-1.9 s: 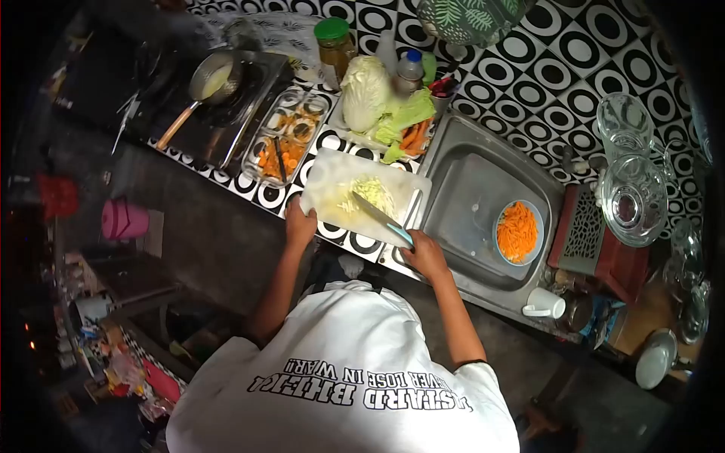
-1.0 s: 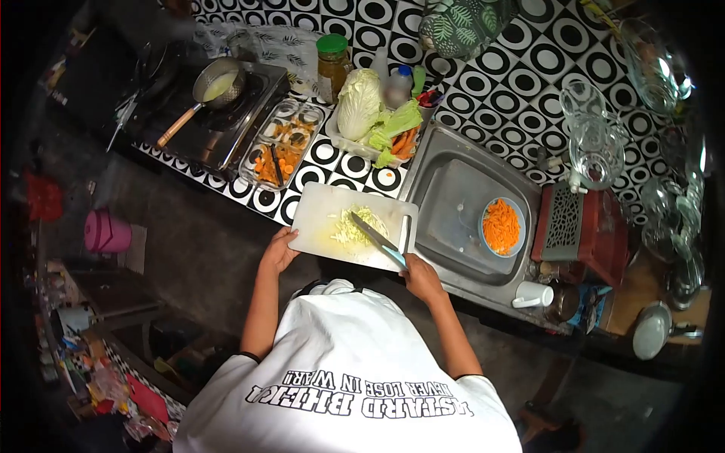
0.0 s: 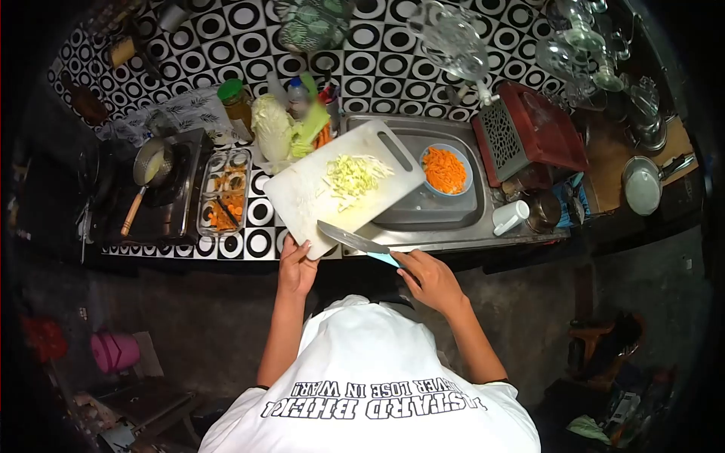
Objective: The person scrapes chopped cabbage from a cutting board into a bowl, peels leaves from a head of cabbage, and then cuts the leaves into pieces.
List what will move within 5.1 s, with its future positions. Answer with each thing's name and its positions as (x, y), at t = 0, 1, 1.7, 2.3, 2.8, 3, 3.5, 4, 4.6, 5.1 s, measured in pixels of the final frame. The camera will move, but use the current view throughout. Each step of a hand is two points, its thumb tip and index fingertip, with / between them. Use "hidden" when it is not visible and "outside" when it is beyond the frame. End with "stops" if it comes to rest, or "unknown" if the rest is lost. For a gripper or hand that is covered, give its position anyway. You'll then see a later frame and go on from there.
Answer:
white cutting board: (344, 188) (440, 192) (427, 187) (397, 180) (394, 177) (394, 176) (405, 177) (445, 182) (442, 191) (422, 191)
knife with light blue handle: (361, 243) (474, 204) (466, 196) (458, 190) (464, 185) (467, 187) (485, 188) (440, 205) (457, 189) (453, 184)
pile of chopped cabbage: (355, 177) (451, 177) (437, 174) (418, 167) (413, 165) (412, 165) (421, 163) (461, 167) (461, 173) (449, 165)
left hand: (309, 242)/(304, 219) (416, 241)/(405, 228) (396, 233)/(387, 219) (356, 218)/(351, 205) (342, 206)/(341, 192) (342, 203)/(341, 190) (357, 210)/(353, 196) (414, 223)/(406, 211) (418, 237)/(408, 223) (394, 238)/(383, 224)
right hand: (403, 273)/(397, 253) (495, 225)/(490, 211) (486, 216)/(482, 201) (476, 219)/(474, 202) (479, 213)/(478, 199) (483, 212)/(481, 200) (499, 207)/(495, 194) (470, 235)/(464, 218) (481, 217)/(475, 203) (472, 207)/(467, 193)

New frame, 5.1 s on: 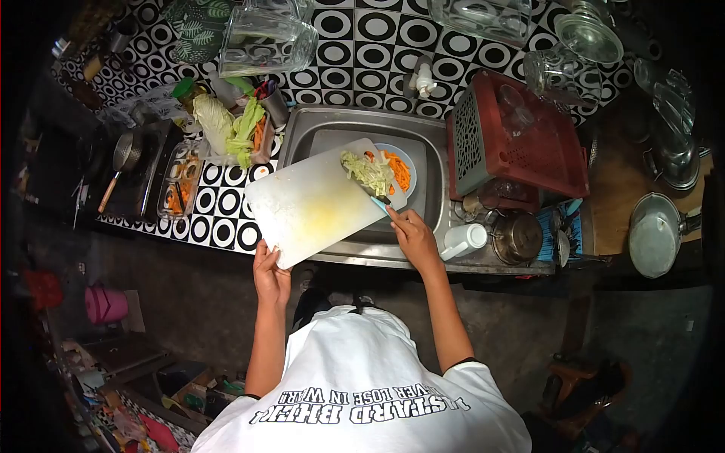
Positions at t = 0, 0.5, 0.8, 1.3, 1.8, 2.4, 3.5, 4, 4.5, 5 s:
white cutting board: (325, 202) (306, 194) (302, 191) (305, 181) (321, 173) (324, 163) (306, 173) (285, 171) (287, 169) (298, 176)
knife with light blue handle: (372, 196) (371, 192) (372, 191) (380, 187) (409, 168) (408, 186) (389, 195) (393, 190) (405, 220) (424, 227)
pile of chopped cabbage: (369, 172) (367, 169) (368, 167) (374, 164) (381, 170) (385, 173) (377, 168) (379, 175) stops
left hand: (278, 250)/(273, 233) (255, 233)/(253, 218) (248, 225)/(249, 210) (250, 208)/(252, 193) (253, 188)/(260, 176) (254, 168)/(261, 159) (234, 202)/(236, 189) (216, 199)/(220, 186) (214, 190)/(217, 179) (219, 206)/(221, 194)
right hand: (394, 226)/(388, 208) (388, 224)/(385, 204) (386, 225)/(385, 205) (393, 217)/(394, 207) (423, 190)/(426, 182) (432, 206)/(432, 198) (406, 228)/(408, 216) (403, 217)/(397, 213) (409, 245)/(398, 246) (429, 252)/(421, 253)

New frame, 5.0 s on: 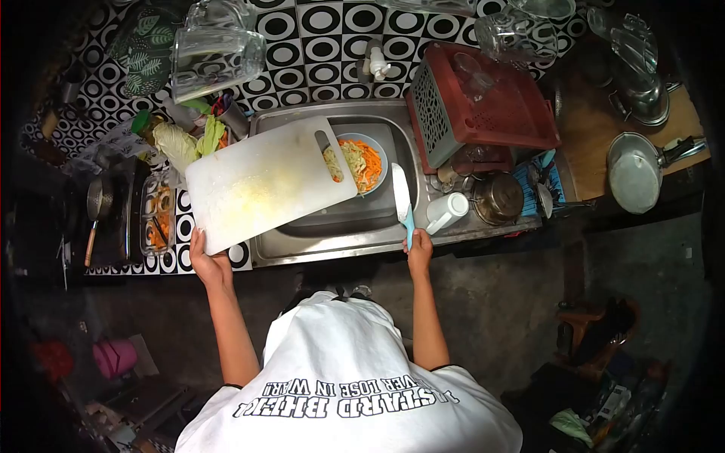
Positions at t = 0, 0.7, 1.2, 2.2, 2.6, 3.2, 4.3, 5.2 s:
white cutting board: (271, 183) (270, 213) (258, 202) (230, 184) (225, 191) (242, 207) (253, 214) (261, 206)
knife with light blue handle: (404, 206) (396, 176) (392, 176) (353, 191) (358, 188) (373, 188) (413, 180) (409, 166)
pile of chopped cabbage: (353, 162) (353, 162) (353, 162) (339, 162) (346, 163) stops
left hand: (200, 231)/(199, 218) (214, 278)/(209, 262) (202, 267)/(200, 253) (174, 233)/(175, 222) (171, 244)/(172, 233) (195, 278)/(192, 265) (206, 286)/(201, 272) (208, 271)/(205, 257)
right hand: (415, 230)/(407, 233) (394, 212)/(402, 205) (390, 207)/(398, 204) (371, 218)/(371, 206) (388, 207)/(384, 199) (404, 194)/(399, 187) (444, 187)/(434, 177) (446, 166)/(436, 157)

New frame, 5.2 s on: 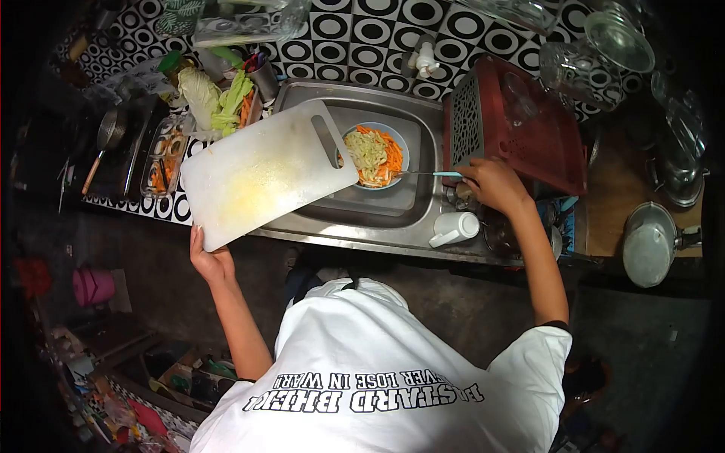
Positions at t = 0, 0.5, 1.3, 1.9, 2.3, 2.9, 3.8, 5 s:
white cutting board: (268, 174) (252, 175) (208, 193) (188, 186) (197, 184) (202, 172) (196, 168) (196, 168)
knife with light blue handle: (431, 173) (440, 169) (226, 197) (252, 201) (254, 191) (226, 179) (226, 182) (200, 173)
left hand: (198, 229)/(199, 212) (192, 227)/(193, 215) (179, 206)/(185, 199) (179, 211)/(174, 190) (193, 220)/(193, 193) (199, 205)/(193, 181) (196, 214)/(193, 209) (166, 162)/(168, 161)
right hand: (469, 183)/(461, 172) (463, 200)/(464, 189) (243, 224)/(248, 219) (259, 234)/(264, 231) (261, 223)/(267, 224) (235, 210)/(242, 199) (241, 202)/(244, 195) (214, 197)/(220, 186)

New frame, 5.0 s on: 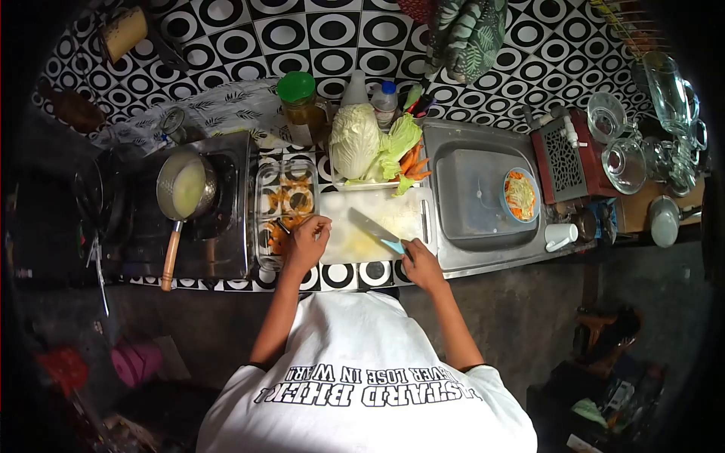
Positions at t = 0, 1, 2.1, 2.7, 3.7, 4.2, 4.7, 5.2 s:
knife with light blue handle: (378, 232) (361, 241) stops
head of napa cabbage: (355, 140) (354, 135) (365, 165) (372, 206) (432, 250) (411, 243) (356, 224) (326, 204)
left hand: (328, 226)/(327, 224) (273, 235)/(276, 231) (323, 191)/(341, 174) (335, 186)/(357, 176) (459, 259)/(420, 220) (436, 255)/(387, 214) (382, 234)/(327, 202) (345, 217)/(290, 178)
right hand: (405, 256)/(404, 242) (342, 137)/(371, 99) (353, 189)/(390, 148) (415, 288)/(428, 218) (458, 277)/(468, 233) (448, 259)/(446, 219) (386, 229)/(382, 189) (353, 222)/(346, 189)

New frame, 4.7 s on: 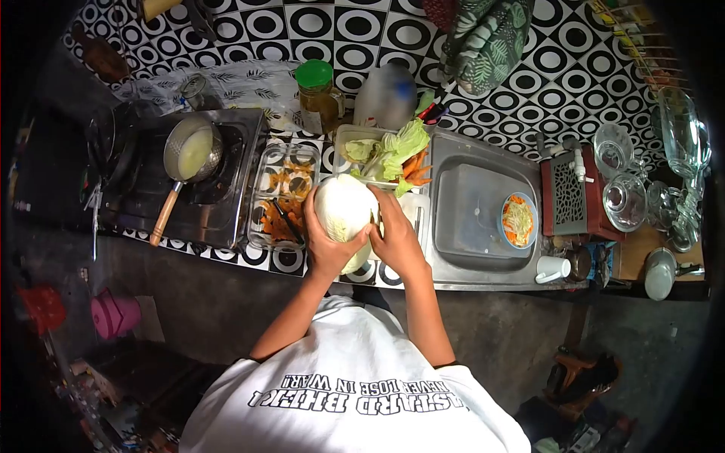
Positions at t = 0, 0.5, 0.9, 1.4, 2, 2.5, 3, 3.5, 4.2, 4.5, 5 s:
head of napa cabbage: (346, 215) (315, 189) (304, 179) (316, 177) (378, 239) (378, 252) (371, 252) (337, 236) (286, 230) (279, 234) (285, 246)
pale cabbage leaf: hidden (334, 224) (330, 214) (363, 204) (420, 266) (429, 271) (428, 267) (394, 257) (366, 254) (363, 251) (368, 217)
left hand: (368, 228)/(320, 187) (335, 205)/(289, 158) (328, 200)/(280, 147) (339, 197)/(296, 138) (395, 243)/(370, 191) (398, 244)/(375, 201) (395, 237)/(374, 201) (367, 228)/(352, 182) (315, 224)/(319, 182) (310, 205)/(311, 196) (298, 197)/(312, 217)
right hand: (373, 224)/(375, 184) (343, 212)/(342, 178) (340, 207)/(341, 188) (375, 203)/(371, 175) (411, 229)/(407, 197) (411, 224)/(408, 208) (404, 221)/(401, 208) (382, 211)/(375, 193) (340, 209)/(336, 191) (337, 209)/(345, 184) (351, 271)/(352, 260)

